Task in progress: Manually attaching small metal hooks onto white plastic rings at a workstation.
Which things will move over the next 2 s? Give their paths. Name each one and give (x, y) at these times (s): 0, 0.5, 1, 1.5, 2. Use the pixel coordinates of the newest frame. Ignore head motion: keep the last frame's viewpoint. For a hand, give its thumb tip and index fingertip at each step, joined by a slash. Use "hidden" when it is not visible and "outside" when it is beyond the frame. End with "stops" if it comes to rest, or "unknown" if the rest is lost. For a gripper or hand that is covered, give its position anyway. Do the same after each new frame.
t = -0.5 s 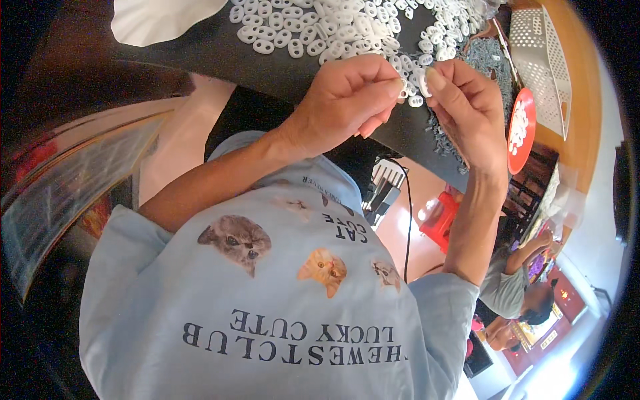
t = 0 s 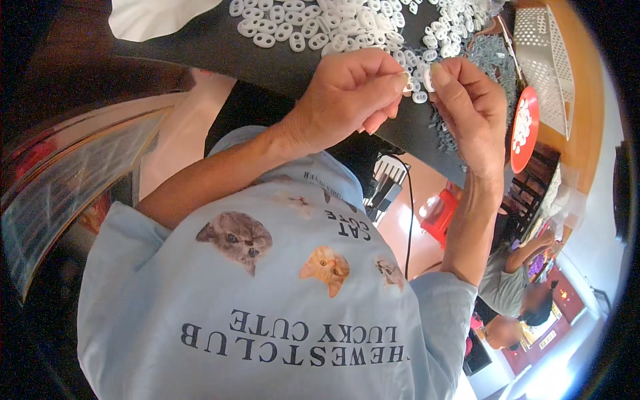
right hand: (436, 72)/(432, 81) (434, 74)/(432, 83) (433, 73)/(431, 83) (429, 69)/(433, 88) (423, 70)/(419, 79)

